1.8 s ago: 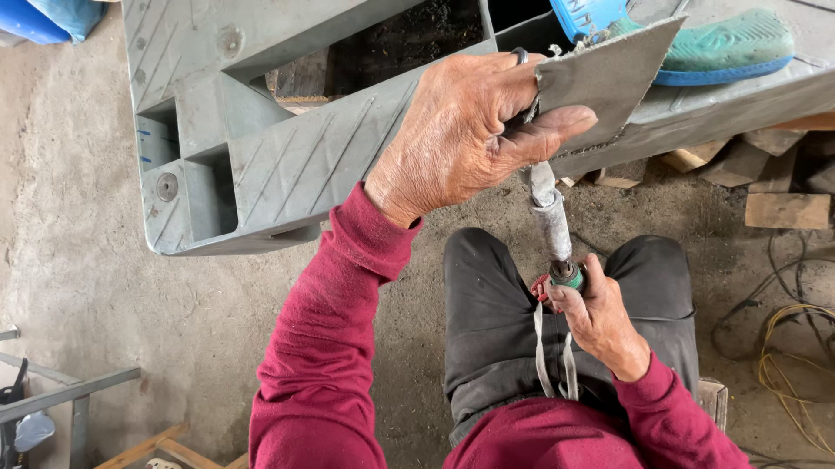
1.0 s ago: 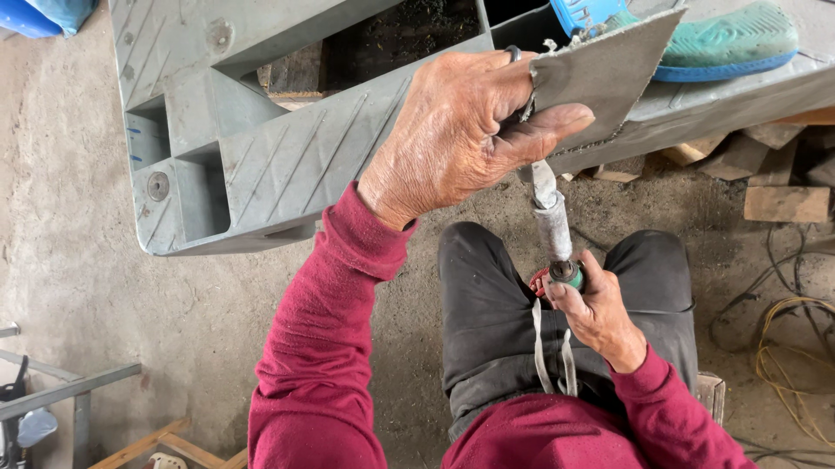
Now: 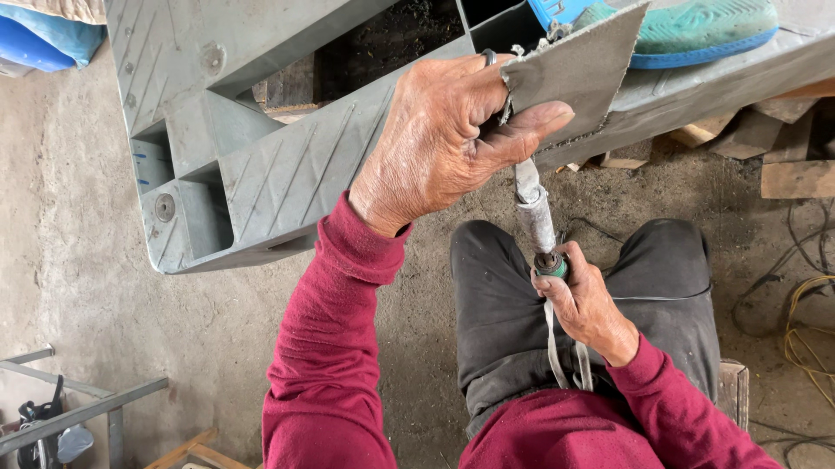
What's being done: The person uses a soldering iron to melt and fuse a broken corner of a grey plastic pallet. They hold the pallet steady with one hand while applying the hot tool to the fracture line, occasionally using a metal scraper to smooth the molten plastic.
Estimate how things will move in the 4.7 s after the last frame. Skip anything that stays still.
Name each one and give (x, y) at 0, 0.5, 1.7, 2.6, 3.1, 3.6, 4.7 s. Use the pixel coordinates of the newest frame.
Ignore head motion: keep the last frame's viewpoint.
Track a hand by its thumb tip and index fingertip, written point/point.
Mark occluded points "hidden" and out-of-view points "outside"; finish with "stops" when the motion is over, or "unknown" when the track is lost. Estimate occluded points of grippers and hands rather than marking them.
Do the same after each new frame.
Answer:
soldering iron with green handle: (543, 240) (543, 240) (557, 242) (556, 242) (556, 241) (568, 241) (536, 227)
left hand: (559, 129)/(529, 109) (554, 129)/(518, 116) (562, 133)/(509, 124) (556, 129)/(523, 111) (561, 132)/(536, 111) (561, 129)/(502, 124) (562, 141)/(544, 107)
right hand: (539, 275)/(547, 268) (542, 275)/(552, 267) (554, 281)/(558, 276) (553, 279)/(561, 272) (552, 275)/(562, 267) (561, 271)/(566, 270) (528, 256)/(544, 242)

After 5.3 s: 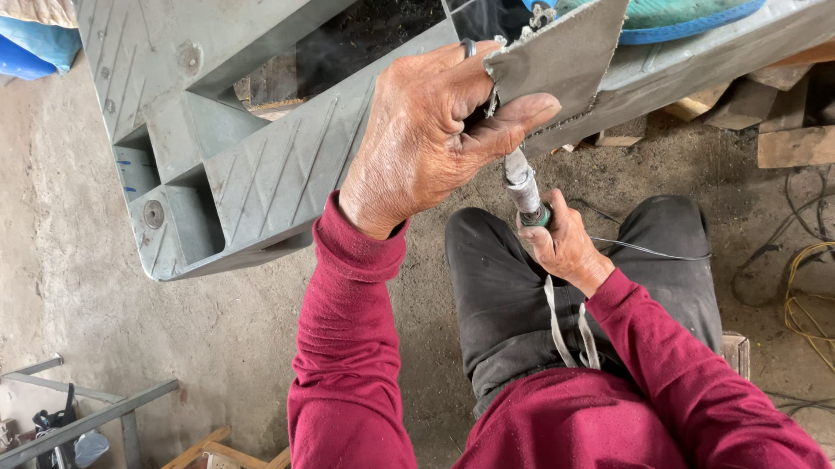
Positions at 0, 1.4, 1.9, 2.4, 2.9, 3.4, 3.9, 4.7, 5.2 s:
soldering iron with green handle: (527, 201) (549, 220) (562, 229) (550, 222) (546, 204) (550, 236) (542, 235) stops
grey plastic patch sheet: (557, 64) (573, 70) (577, 63) (568, 78) (568, 78) (577, 81) (566, 87) stops
left hand: (547, 121)/(533, 83) (548, 132)/(494, 117) (536, 118)/(505, 98) (608, 318)/(623, 291) (513, 222)/(490, 190) (531, 137)/(496, 126) (528, 140)/(490, 127) (526, 140)/(487, 124) (528, 147)/(485, 131)
right hand: (523, 232)/(535, 211) (543, 254)/(550, 246) (550, 261)/(560, 253) (553, 259)/(562, 253) (556, 263)/(554, 243) (539, 262)/(548, 251) (532, 265)/(543, 254) (535, 271)/(552, 258) (535, 270)/(551, 257)

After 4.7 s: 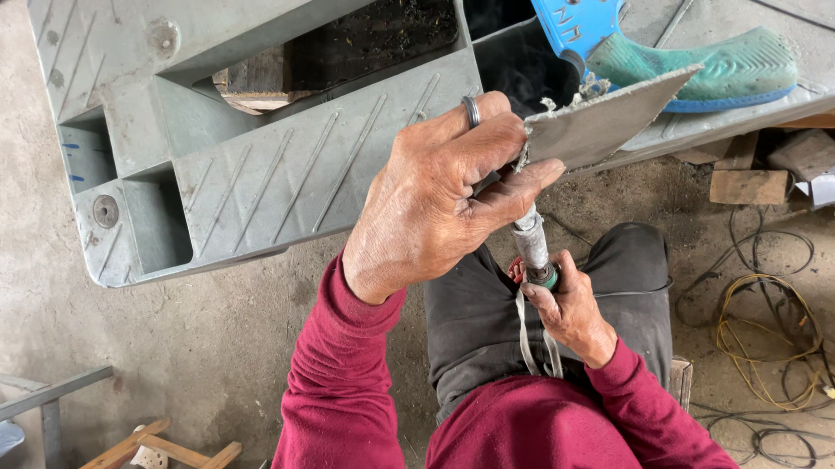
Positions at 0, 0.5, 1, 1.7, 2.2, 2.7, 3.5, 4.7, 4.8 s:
soldering iron with green handle: (534, 253) (533, 251) (544, 261) (537, 245) (535, 246) (534, 245) (596, 266) (557, 271) (554, 272)
left hand: (555, 182)/(514, 158) (556, 190)/(511, 167) (552, 187)/(516, 139) (548, 179)/(509, 161) (550, 180)/(512, 166) (547, 181)/(506, 172) (564, 206)/(529, 127) (569, 159)/(530, 133) (568, 162)/(536, 128)
right hand: (524, 284)/(540, 271) (524, 284)/(540, 270) (535, 287)/(549, 279) (529, 273)/(541, 259) (528, 274)/(540, 262) (528, 273)/(540, 257) (571, 325)/(592, 289) (580, 329)/(539, 305) (576, 329)/(537, 307)

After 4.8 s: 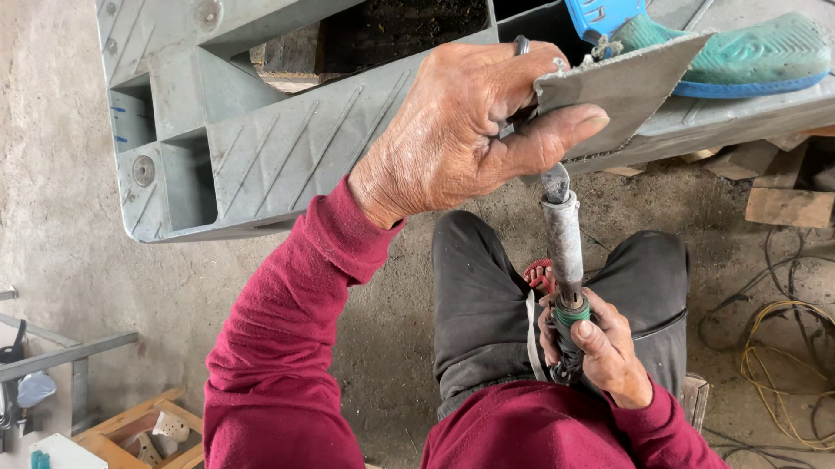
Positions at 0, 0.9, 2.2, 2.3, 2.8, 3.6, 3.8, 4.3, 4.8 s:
soldering iron with green handle: (568, 268) (550, 264) (545, 268) (545, 269) (544, 269) (566, 262) (558, 258) (561, 265) (547, 266)
left hand: (584, 137)/(556, 103) (581, 127)/(533, 116) (588, 137)/(547, 111) (589, 136)/(548, 110) (589, 135)/(544, 116) (571, 114)/(532, 95) (581, 111)/(517, 104) (579, 118)/(539, 91) (587, 127)/(546, 99)
right hand: (585, 326)/(547, 304) (565, 305)/(533, 288) (556, 310)/(525, 287) (558, 308)/(529, 288) (558, 311)/(528, 291) (583, 310)/(555, 288) (570, 308)/(546, 287) (576, 313)/(544, 288) (568, 311)/(535, 295)

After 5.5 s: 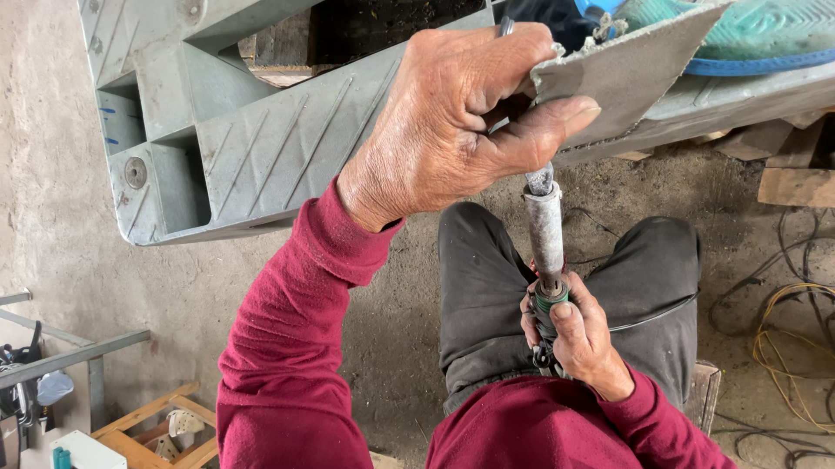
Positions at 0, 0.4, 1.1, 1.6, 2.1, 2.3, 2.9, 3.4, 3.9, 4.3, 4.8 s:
soldering iron with green handle: (549, 261) (549, 261) (550, 262) (559, 261) (561, 262) (562, 261) (567, 262) (568, 263) (573, 266) (559, 263) (561, 258)
grey plastic patch sheet: (621, 73) (620, 76) (621, 79) (617, 78) (610, 82) (612, 82) (613, 82) (615, 85) (607, 88) (608, 76) (616, 76)
left hand: (585, 117)/(538, 100) (586, 118)/(535, 101) (585, 120)/(534, 102) (581, 122)/(532, 100) (578, 119)/(514, 106) (575, 121)/(512, 108) (582, 121)/(520, 104) (581, 125)/(517, 105) (571, 126)/(507, 111) (573, 116)/(527, 94) (573, 122)/(536, 96)
right hand: (565, 310)/(534, 284) (569, 312)/(536, 281) (566, 309)/(537, 291) (573, 307)/(547, 288) (575, 307)/(549, 287) (576, 306)/(550, 289) (580, 308)/(554, 288) (582, 308)/(555, 283) (587, 314)/(563, 286) (564, 312)/(553, 285) (566, 299)/(557, 274)

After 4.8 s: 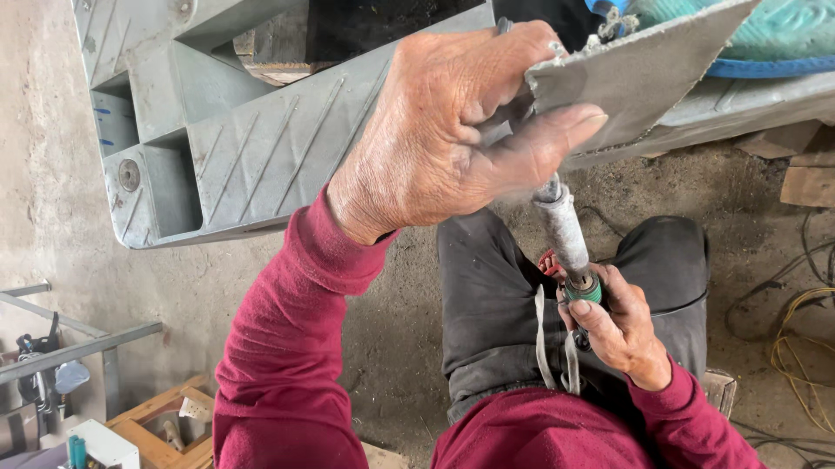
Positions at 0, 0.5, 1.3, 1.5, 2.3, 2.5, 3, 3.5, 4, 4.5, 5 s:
soldering iron with green handle: (573, 258) (568, 262) (577, 265) (588, 265) (574, 266) (570, 266) (563, 269) stops
grey plastic patch sheet: (634, 76) (635, 78) (632, 80) (632, 80) (624, 82) (622, 82) (626, 86) (621, 86) stops
left hand: (586, 126)/(545, 99) (583, 129)/(543, 104) (576, 117)/(539, 93) (576, 115)/(539, 91) (572, 115)/(536, 90) (571, 117)/(533, 86) (562, 122)/(532, 97) (566, 121)/(528, 102) (567, 123)/(519, 109) stops
right hand: (578, 300)/(568, 275) (570, 307)/(563, 281) (581, 307)/(566, 281) (586, 306)/(574, 283) (571, 308)/(564, 276) (571, 308)/(564, 278) (569, 315)/(550, 294) (566, 313)/(547, 290) (568, 312)/(550, 288) (564, 312)/(549, 294) (564, 304)/(551, 277)

